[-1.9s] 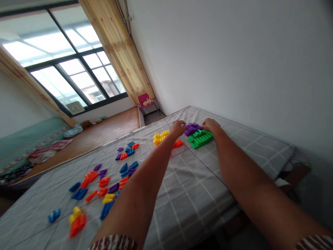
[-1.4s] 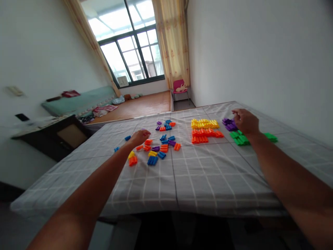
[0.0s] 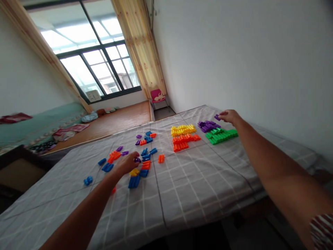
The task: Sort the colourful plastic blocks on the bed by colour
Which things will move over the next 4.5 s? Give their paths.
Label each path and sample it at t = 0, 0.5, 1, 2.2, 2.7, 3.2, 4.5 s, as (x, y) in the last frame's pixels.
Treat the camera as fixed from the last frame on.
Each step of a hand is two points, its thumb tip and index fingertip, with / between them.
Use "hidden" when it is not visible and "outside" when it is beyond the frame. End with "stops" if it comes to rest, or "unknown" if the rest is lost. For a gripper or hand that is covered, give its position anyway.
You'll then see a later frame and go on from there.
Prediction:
purple block: (137, 160) (179, 129) (207, 117) hidden hidden hidden hidden
purple block: (120, 149) (120, 149) (120, 149) (120, 149) (120, 149) (122, 150) (200, 125)
purple block: (125, 153) (125, 153) (125, 153) (125, 153) (125, 153) (123, 155) (217, 121)
left hand: (138, 163)/(140, 158) (180, 132)/(180, 129) (206, 119)/(207, 116) unknown
right hand: (216, 118)/(218, 116) (215, 122)/(218, 124) (221, 115)/(222, 120) (206, 117)/(205, 116) (131, 155)/(131, 154) (126, 156)/(124, 154) (217, 118)/(219, 120)

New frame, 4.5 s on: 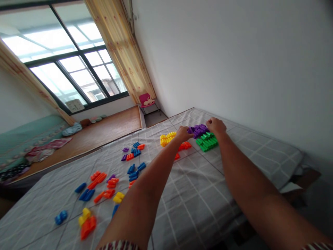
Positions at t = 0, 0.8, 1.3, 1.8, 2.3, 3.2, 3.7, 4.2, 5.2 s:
purple block: (112, 177) (112, 177) (112, 177) (111, 180) (110, 183) (145, 151) (179, 128) (182, 132) (188, 141)
purple block: (125, 149) (125, 149) (125, 149) (125, 149) (126, 151) (199, 123) hidden hidden hidden
left hand: (193, 135)/(191, 133) (164, 136)/(164, 133) (91, 185)/(98, 179) unknown
right hand: (207, 122)/(208, 124) (204, 120)/(204, 120) (154, 149)/(154, 147) (127, 152)/(125, 151) (126, 153)/(125, 151) (199, 122)/(203, 121) (203, 120)/(206, 121) (210, 115)/(209, 116) (196, 124)/(196, 124)

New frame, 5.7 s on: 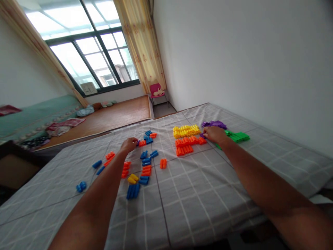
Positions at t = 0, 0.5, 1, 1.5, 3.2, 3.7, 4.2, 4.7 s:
purple block: (203, 135) (225, 115) hidden hidden hidden hidden hidden hidden
blue block: (144, 155) (144, 155) (144, 155) (144, 155) (144, 155) (144, 155) (145, 152) (188, 149)
left hand: (136, 142)/(138, 141) (131, 144)/(132, 143) (123, 148)/(126, 146) (136, 148)/(141, 143) (111, 203)/(115, 182) (125, 184)/(127, 170) (125, 171)/(130, 166) (122, 171)/(128, 167)
right hand: (202, 136)/(204, 134) (226, 117)/(228, 115) (220, 118)/(221, 118) (164, 147)/(165, 148) (191, 135)/(190, 135) (148, 161)/(148, 157) (144, 159)/(142, 150) (182, 151)/(185, 147)

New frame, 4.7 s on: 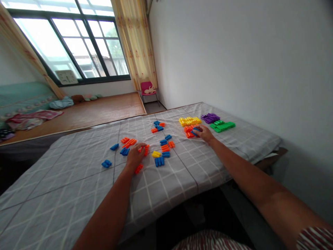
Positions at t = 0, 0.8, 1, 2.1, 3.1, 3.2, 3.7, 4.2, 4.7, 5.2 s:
blue block: (196, 130) (202, 139) (202, 140) (205, 142) stops
blue block: (163, 142) (163, 142) (163, 142) (163, 142) (178, 132) (197, 130) (210, 139) stops
wide blue block: (159, 162) (159, 162) (159, 162) (159, 162) (159, 162) (159, 162) (159, 162) (159, 162) (168, 158) (169, 156)
left hand: (144, 148)/(147, 146) (134, 150)/(137, 147) (132, 150)/(135, 146) (133, 154)/(137, 150) stops
right hand: (192, 131)/(193, 130) (203, 142)/(201, 136) (203, 143)/(200, 138) (163, 131)/(161, 131) (179, 134)/(180, 131) (196, 130)/(197, 129) (210, 136)/(211, 137) (184, 144)/(182, 142) (164, 162)/(168, 153) (175, 151)/(171, 149)

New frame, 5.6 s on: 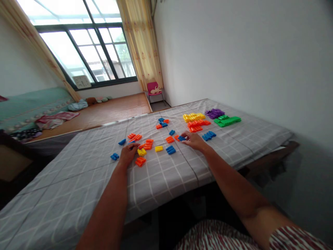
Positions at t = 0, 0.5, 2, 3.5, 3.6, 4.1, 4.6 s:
blue block: (182, 138) (215, 132) hidden hidden hidden hidden hidden
wide blue block: (170, 150) (170, 150) (197, 139) hidden hidden (199, 139) (199, 139)
small blue block: (114, 157) (114, 157) (114, 157) (136, 153) stops
orange block: (149, 142) (149, 142) (149, 142) (149, 142) (149, 142) (160, 141) (204, 123)
left hand: (138, 147)/(140, 145) (138, 146)/(140, 144) (137, 147)/(140, 145) (131, 145)/(134, 145) stops
right hand: (184, 142)/(182, 137) (217, 130)/(216, 132) (193, 141)/(195, 137) (161, 135)/(159, 135) (160, 138)/(153, 138) (163, 145)/(161, 140) (202, 123)/(205, 122)

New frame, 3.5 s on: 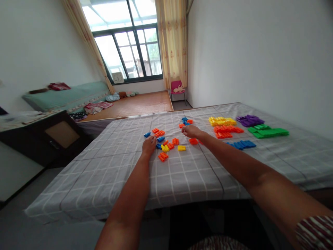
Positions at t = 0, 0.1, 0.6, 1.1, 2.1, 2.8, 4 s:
orange block: (175, 142) (175, 142) (185, 140) (236, 129) hidden hidden hidden
orange block: (193, 141) (193, 141) (193, 141) (193, 141) (195, 140) (221, 129) hidden
right hand: (184, 134)/(182, 134) (182, 136)/(176, 135) (185, 144)/(184, 139) (233, 129)/(236, 128) (196, 144)/(193, 138) (218, 131)/(224, 128) (200, 136)/(199, 135)

